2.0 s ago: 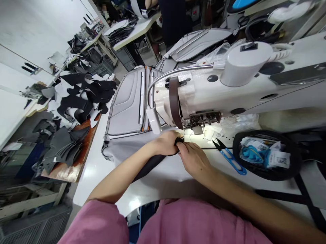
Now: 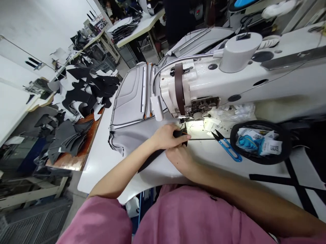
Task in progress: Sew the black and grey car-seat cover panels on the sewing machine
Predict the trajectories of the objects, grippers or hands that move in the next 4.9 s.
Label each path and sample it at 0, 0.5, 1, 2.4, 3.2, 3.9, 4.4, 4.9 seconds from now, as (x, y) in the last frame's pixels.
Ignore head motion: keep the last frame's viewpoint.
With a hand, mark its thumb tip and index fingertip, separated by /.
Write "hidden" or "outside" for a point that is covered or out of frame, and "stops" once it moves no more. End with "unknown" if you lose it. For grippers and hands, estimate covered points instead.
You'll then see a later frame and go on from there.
left hand: (186, 138)/(181, 134) (182, 138)/(183, 135) (180, 132)/(182, 130) (176, 134)/(179, 130) (178, 129)/(181, 127) (179, 129)/(180, 127) (177, 130)/(181, 124) (182, 127)/(185, 127)
right hand: (175, 151)/(171, 150) (176, 157)/(172, 158) (173, 152)/(168, 151) (172, 150)/(169, 150) (177, 145)/(175, 146) (178, 140)/(175, 136) (180, 141)/(177, 134) (179, 138)/(180, 135)

